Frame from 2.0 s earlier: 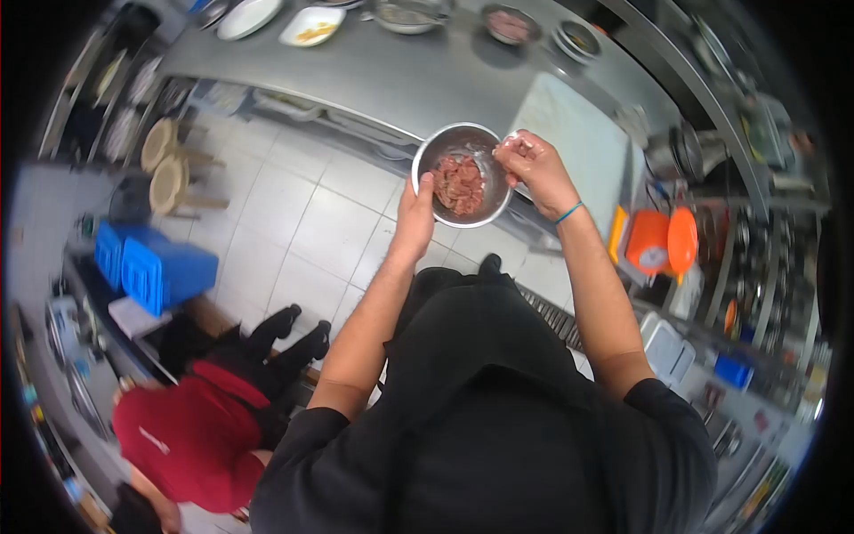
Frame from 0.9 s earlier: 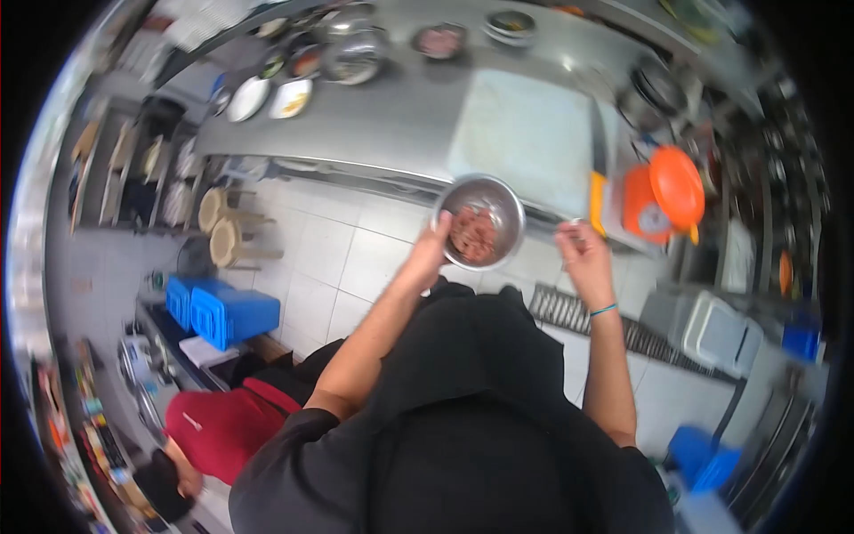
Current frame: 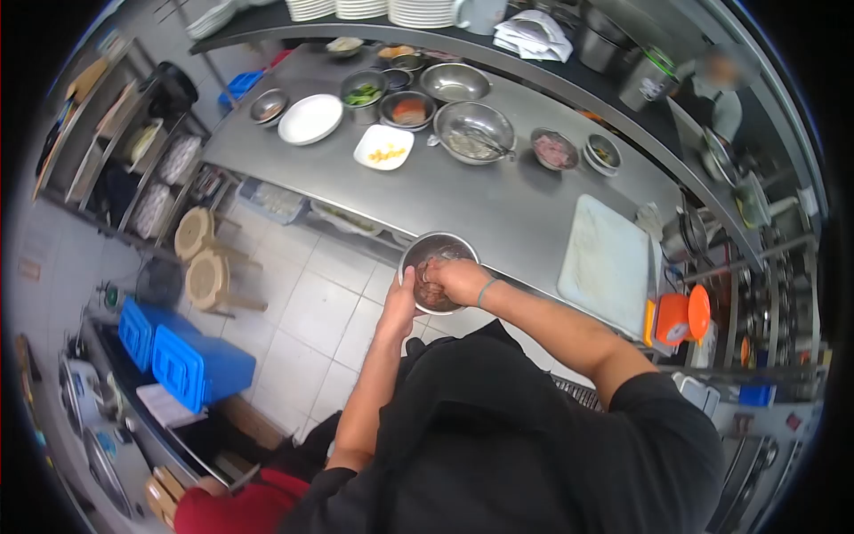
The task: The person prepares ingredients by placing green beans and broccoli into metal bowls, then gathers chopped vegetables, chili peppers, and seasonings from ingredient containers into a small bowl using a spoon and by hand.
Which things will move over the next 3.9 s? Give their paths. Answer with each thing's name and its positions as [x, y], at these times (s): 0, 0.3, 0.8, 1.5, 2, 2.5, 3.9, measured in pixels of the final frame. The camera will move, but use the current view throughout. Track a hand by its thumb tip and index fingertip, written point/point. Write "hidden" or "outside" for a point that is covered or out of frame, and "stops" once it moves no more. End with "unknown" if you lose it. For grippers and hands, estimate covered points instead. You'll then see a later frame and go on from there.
metal bowl of red meat pieces: [439, 271] [443, 248] [549, 226] [623, 201] stops
left hand: [410, 266]/[416, 265] [419, 240]/[424, 242] [537, 207]/[539, 218] [619, 193]/[610, 199] [435, 93]/[431, 92] [443, 75]/[441, 82] [291, 103]/[278, 109]
right hand: [440, 291]/[434, 285] [451, 259]/[442, 255] [604, 234]/[606, 223] [649, 293]/[652, 287] [627, 253]/[633, 243] [569, 256]/[580, 246] [542, 239]/[552, 226]

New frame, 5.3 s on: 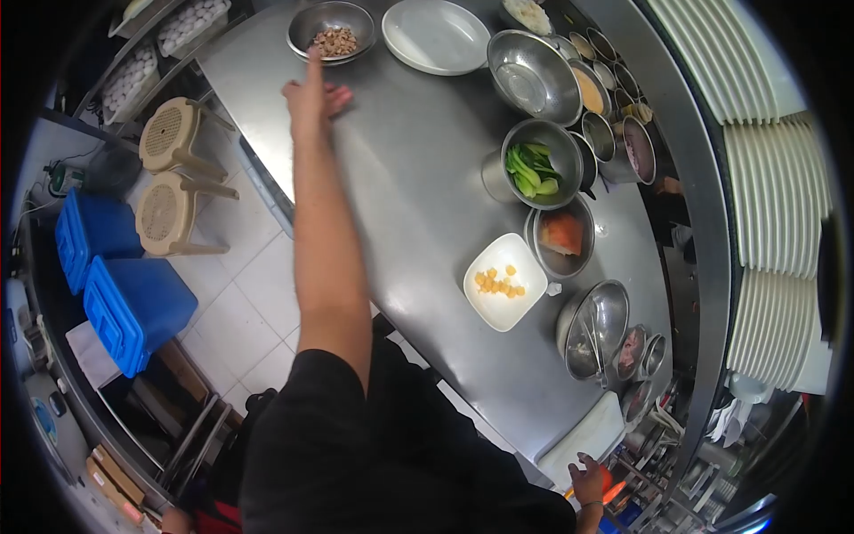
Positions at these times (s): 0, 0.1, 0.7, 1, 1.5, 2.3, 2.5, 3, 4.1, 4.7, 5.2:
small metal bowl of chopped brown pieces: [331, 32] [331, 33] outside outside outside outside outside outside hidden hidden hidden
round white plate: [435, 36] [435, 36] [435, 36] [435, 36] [442, 33] [474, 64] stops
left hand: [317, 51]/[311, 79] [314, 46]/[310, 69] [363, 3]/[358, 9] outside/[369, 1] [404, 26]/[404, 40] [547, 435]/[562, 410] [564, 479]/[583, 458] outside/[564, 521] [656, 433]/[659, 423] stops
right hand: [570, 467]/[580, 455] [569, 467]/[579, 455] [551, 486]/[553, 479] [542, 485]/[546, 480] [532, 485]/[536, 482] [461, 515]/[459, 511] [431, 519]/[427, 516] [396, 516]/[394, 514] [651, 472]/[645, 463] [653, 454]/[651, 454] [653, 455]/[653, 454]

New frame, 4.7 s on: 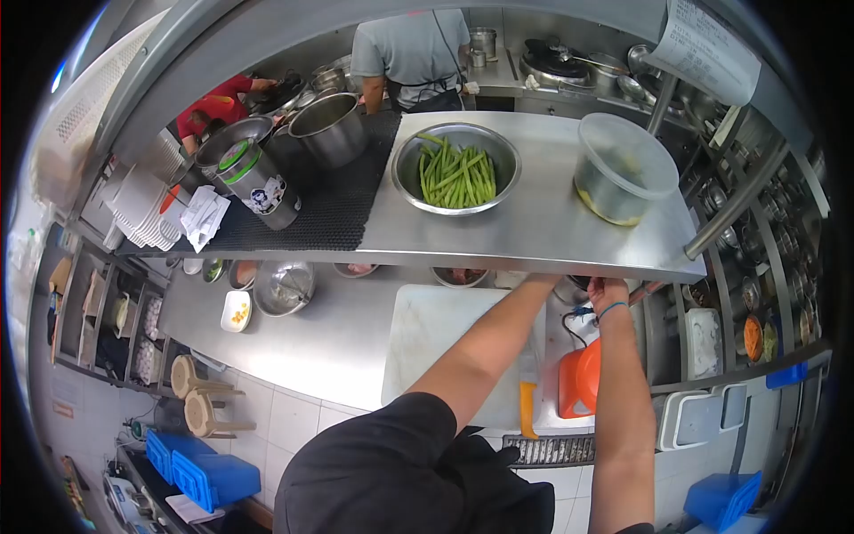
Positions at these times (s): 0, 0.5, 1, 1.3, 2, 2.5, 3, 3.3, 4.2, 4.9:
metal bowl for green beans: hidden [576, 283] [532, 260] [494, 260] [608, 409] [672, 437] [681, 419] [677, 419] [686, 434] [570, 337]
shallow metal bowl with pinkish residue: [587, 283] [595, 279] [603, 276] [587, 268] [581, 261] stops
left hand: [574, 241]/[566, 231] [572, 241]/[566, 229] [512, 228]/[505, 218] [477, 249]/[472, 243] [614, 392]/[612, 391] [685, 438]/[678, 436] [701, 412]/[696, 411] [700, 413]/[696, 408] [689, 439]/[683, 442] [562, 377]/[556, 370]
right hand: [607, 262]/[604, 264] [614, 261]/[612, 259] [610, 266]/[606, 270] [595, 276]/[591, 279] [699, 475]/[692, 467] outside outside outside outside outside

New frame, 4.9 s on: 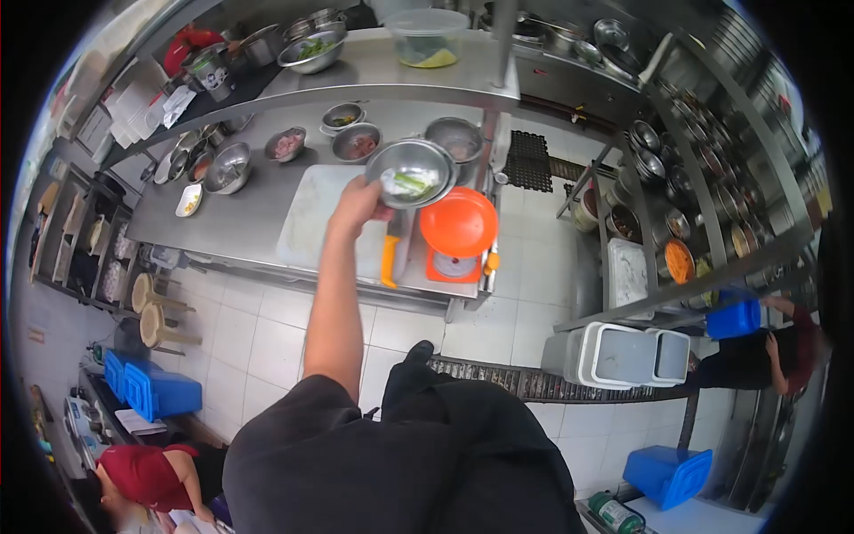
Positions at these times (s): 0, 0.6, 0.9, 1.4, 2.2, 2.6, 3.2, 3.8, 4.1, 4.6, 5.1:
metal bowl for green beans: [410, 174] [456, 140] stops
large metal mixing bowl with utensils: [228, 168] [228, 168] [228, 168] [228, 168] [226, 149] [226, 146] [232, 139] [232, 139] [232, 139] [232, 139] hidden
left hand: [380, 184]/[383, 187] [379, 159]/[383, 163] [287, 233]/[291, 236] [228, 213]/[234, 216] [225, 162]/[229, 158] [225, 151]/[228, 147] [264, 172]/[270, 170] [318, 196]/[328, 198] [378, 239]/[387, 243] [588, 264]/[587, 269] [671, 179]/[667, 181]
right hand: [565, 478]/[560, 481] [547, 426]/[544, 429] [550, 412]/[548, 414] [528, 384]/[529, 386] [413, 350]/[419, 356] [396, 390]/[402, 397] [378, 426]/[383, 430] [357, 443]/[361, 447] [397, 456]/[399, 457] [502, 481]/[500, 481] [530, 486]/[524, 488]

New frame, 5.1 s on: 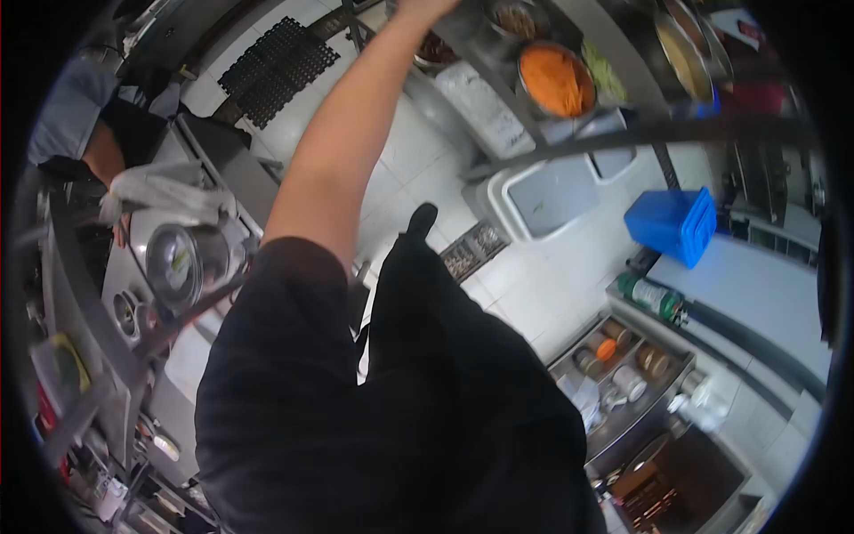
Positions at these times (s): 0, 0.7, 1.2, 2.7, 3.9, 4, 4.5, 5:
small shiny metal bowl: hidden hidden [448, 125] [305, 467] [275, 419] [273, 419] [281, 415] [284, 417]
white perforated plastic basket: hidden hidden hidden [253, 515] [229, 436] stops
left hand: outside outside [460, 170]/[446, 167] [335, 511]/[322, 513] [250, 435]/[246, 431] [252, 435]/[244, 433] [223, 409]/[215, 407] [217, 420]/[214, 418]
right hand: [544, 392]/[541, 392] [584, 358]/[582, 359] [586, 255]/[581, 255] [308, 461]/[313, 461] [271, 419]/[274, 420] [269, 419]/[272, 420] [278, 417]/[281, 416] [281, 418]/[283, 416]

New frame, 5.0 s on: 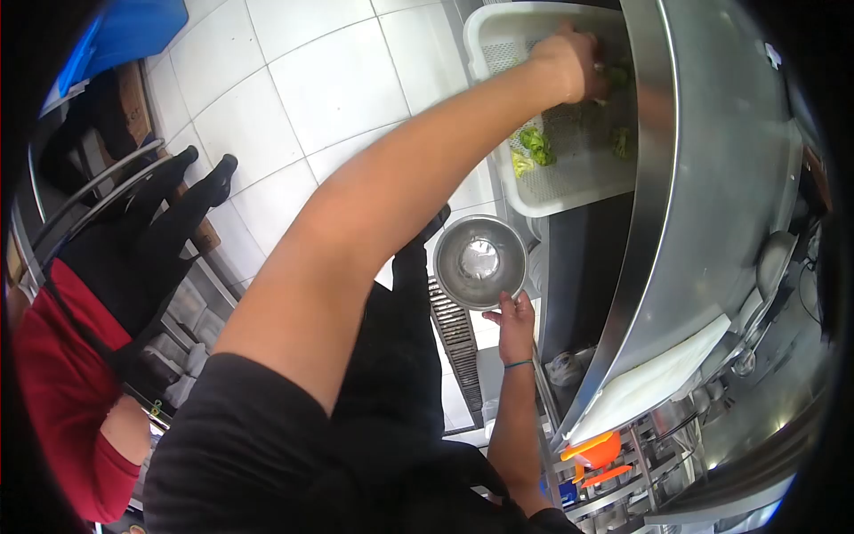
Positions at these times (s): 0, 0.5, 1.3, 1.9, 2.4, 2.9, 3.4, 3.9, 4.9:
small shiny metal bowl: [480, 262] [478, 292] [483, 267] [488, 262] [492, 231] [496, 255] [499, 256] [465, 252] [494, 300]
handful of broccoli florets: [598, 73] [577, 124] [505, 266] stops
handful of broccoli florets: [527, 83] [527, 83] [555, 114] [562, 110] [518, 239] [504, 240] [504, 240] hidden hidden
handful of broccoli florets: [532, 150] [532, 150] [532, 150] [532, 150] [532, 150] [562, 157] [599, 200] [448, 240] hidden
left hand: [599, 94]/[592, 63] [510, 276]/[524, 243] [536, 165]/[561, 140] [563, 151]/[570, 137] [515, 291]/[530, 264] [549, 166]/[563, 156] [577, 210]/[593, 187] [492, 281]/[500, 251] [600, 108]/[608, 93]
right hand: [503, 294]/[499, 289] [492, 301]/[488, 290] [505, 298]/[500, 289] [509, 292]/[504, 286] [508, 279]/[505, 267] [511, 290]/[509, 280] [514, 287]/[513, 280] [497, 291]/[495, 283] [510, 330]/[508, 317]

